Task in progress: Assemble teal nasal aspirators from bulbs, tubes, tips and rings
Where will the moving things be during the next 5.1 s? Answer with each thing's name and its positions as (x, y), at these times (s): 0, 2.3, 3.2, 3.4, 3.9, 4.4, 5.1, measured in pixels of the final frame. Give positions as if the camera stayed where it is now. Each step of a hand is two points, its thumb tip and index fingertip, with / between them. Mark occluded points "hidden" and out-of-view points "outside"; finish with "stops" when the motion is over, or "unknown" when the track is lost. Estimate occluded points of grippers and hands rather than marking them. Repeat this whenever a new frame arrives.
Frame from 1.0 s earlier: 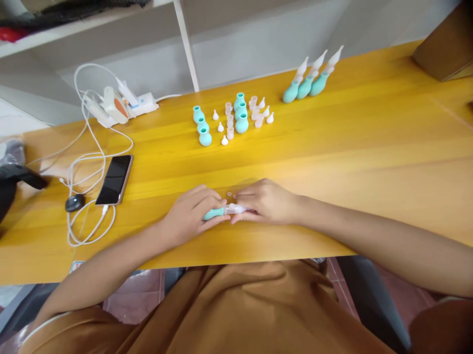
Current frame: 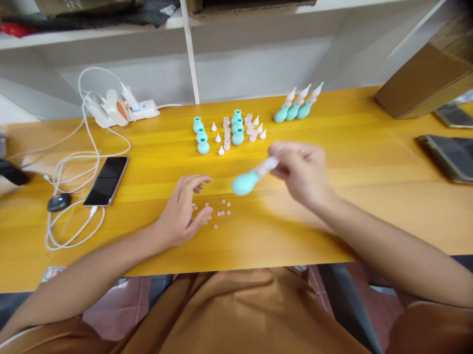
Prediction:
assembled teal nasal aspirator: (256, 175) (311, 110) stops
white pointed tip: (221, 150) (221, 150) (233, 190) (234, 194) (233, 191) (229, 206) (226, 211)
left hand: (211, 207)/(211, 179) (213, 202)/(218, 193) (209, 205)/(207, 207) (210, 207)/(210, 209) (211, 203)/(210, 205) (221, 217)/(222, 212) (224, 219)/(222, 212)
right hand: (271, 143)/(275, 171) (262, 86)/(256, 84) (240, 187)/(241, 188) (238, 193)/(238, 189) (228, 182)/(240, 195) (228, 189)/(241, 210) (224, 194)/(234, 216)

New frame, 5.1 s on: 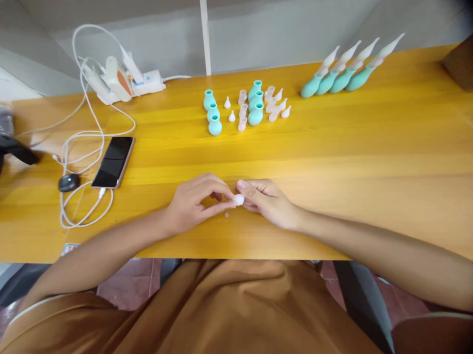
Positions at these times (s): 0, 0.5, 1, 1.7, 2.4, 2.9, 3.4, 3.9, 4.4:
white pointed tip: (239, 200) (240, 202) (246, 182) (250, 175) (250, 177) hidden hidden hidden hidden
clear plastic tube: (242, 125) (242, 125) (242, 125) (242, 125) (242, 125) (224, 170) (221, 177) stops
small clear ring: hidden hidden (241, 192) (241, 192) (241, 192) (241, 192) (241, 192) (233, 183) (232, 185)
left hand: (236, 207)/(234, 200) (238, 208)/(234, 202) (216, 183)/(223, 183) (211, 184)/(217, 184) (212, 182)/(217, 183) (220, 178)/(220, 160) (217, 181)/(221, 177) (218, 182)/(222, 180) (221, 184)/(222, 178)
right hand: (238, 180)/(247, 205) (237, 183)/(247, 207) (244, 171)/(259, 185) (252, 165)/(258, 166) (245, 128)/(241, 119) (231, 172)/(221, 169) (241, 187)/(238, 186) (236, 183)/(233, 182) (234, 184)/(234, 183)

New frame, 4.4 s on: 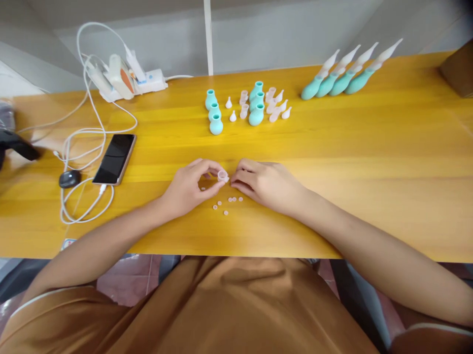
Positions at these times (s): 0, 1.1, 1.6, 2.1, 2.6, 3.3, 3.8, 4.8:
white pointed tip: hidden hidden hidden hidden (251, 174) (240, 181) (239, 183) (236, 189)
clear plastic tube: (222, 177) (227, 190) (225, 182) (225, 181) (223, 178) (225, 183) (226, 184) (225, 191)
left hand: (221, 182)/(222, 176) (235, 201)/(226, 187) (233, 192)/(221, 183) (229, 188)/(222, 173) (228, 185)/(216, 173) (229, 190)/(226, 183) (231, 191)/(226, 184) (232, 201)/(226, 192)
right hand: (234, 183)/(234, 182) (237, 197)/(232, 189) (234, 198)/(225, 177) (240, 189)/(232, 170) (259, 177)/(247, 168) (241, 187)/(238, 179) (244, 188)/(240, 183) (242, 196)/(241, 193)

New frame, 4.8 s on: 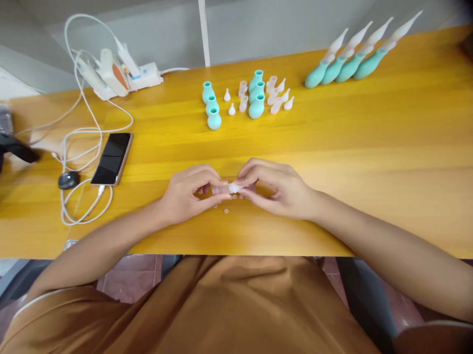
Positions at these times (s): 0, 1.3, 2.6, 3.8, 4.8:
white pointed tip: (235, 187) (230, 175) (238, 169) (243, 182) (241, 195)
clear plastic tube: (222, 190) (217, 176) (226, 170) (229, 184) (232, 196)
teal bulb: (214, 120) (214, 120) (215, 116) (207, 190) (213, 200)
left hand: (231, 199)/(224, 190) (224, 180)/(222, 174) (214, 129)/(219, 118) (220, 191)/(218, 180) (228, 206)/(224, 195)
right hand: (241, 194)/(240, 190) (236, 175)/(244, 182) (240, 166)/(256, 180) (245, 177)/(262, 194) (239, 198)/(261, 202)

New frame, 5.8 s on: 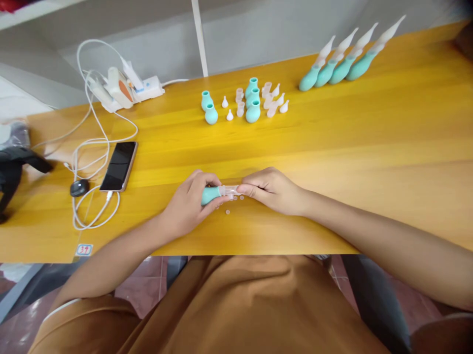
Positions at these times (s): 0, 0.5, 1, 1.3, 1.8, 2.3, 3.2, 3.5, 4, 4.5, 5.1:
white pointed tip: (239, 190) (239, 193) (239, 190) (240, 186) (240, 185) (237, 185) (238, 189) (240, 187) (236, 195) (237, 197) (237, 200)
clear plastic tube: (229, 191) (230, 194) (230, 193) (230, 191) (230, 189) (228, 187) (229, 191) (232, 192) (228, 195) (228, 201) (229, 201)
left hand: (228, 197)/(218, 186) (227, 201)/(221, 190) (229, 204)/(223, 188) (231, 202)/(221, 186) (231, 200)/(221, 185) (228, 196)/(219, 183) (230, 201)/(225, 181) (236, 204)/(225, 182) (234, 205)/(225, 191) (234, 210)/(229, 200) (234, 212)/(229, 202)
right hand: (235, 190)/(258, 199) (235, 195)/(252, 205) (234, 185)/(254, 198) (237, 180)/(259, 194) (237, 178)/(258, 194) (235, 178)/(258, 195) (233, 186)/(258, 197) (235, 180)/(253, 199) (233, 191)/(246, 205) (237, 199)/(254, 208) (236, 204)/(254, 209)

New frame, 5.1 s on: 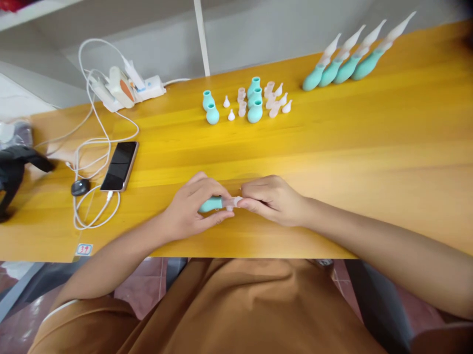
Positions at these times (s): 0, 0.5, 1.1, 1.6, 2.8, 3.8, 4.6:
white pointed tip: (237, 202) (254, 173) (335, 60) (334, 61) (339, 58) stops
clear plastic tube: (229, 203) (245, 180) (327, 75) stops
teal bulb: (211, 205) (227, 191) (313, 93) (317, 88) stops
white pointed tip: (287, 108) (287, 108) (287, 108) (287, 108) (287, 108) (288, 112) (248, 172)
small clear ring: hidden hidden hidden hidden hidden (205, 192) (217, 189)
left hand: (234, 214)/(229, 204) (229, 206)/(220, 175) (214, 191)/(219, 175) (214, 192)/(220, 177) (209, 190)/(216, 191) (201, 193)/(203, 191) (220, 193)/(215, 186)
right hand: (236, 207)/(255, 212) (250, 162)/(260, 184) (328, 54)/(341, 62) (335, 46)/(349, 49) (290, 113)/(291, 96) (288, 105)/(292, 107) (237, 147)/(256, 176)

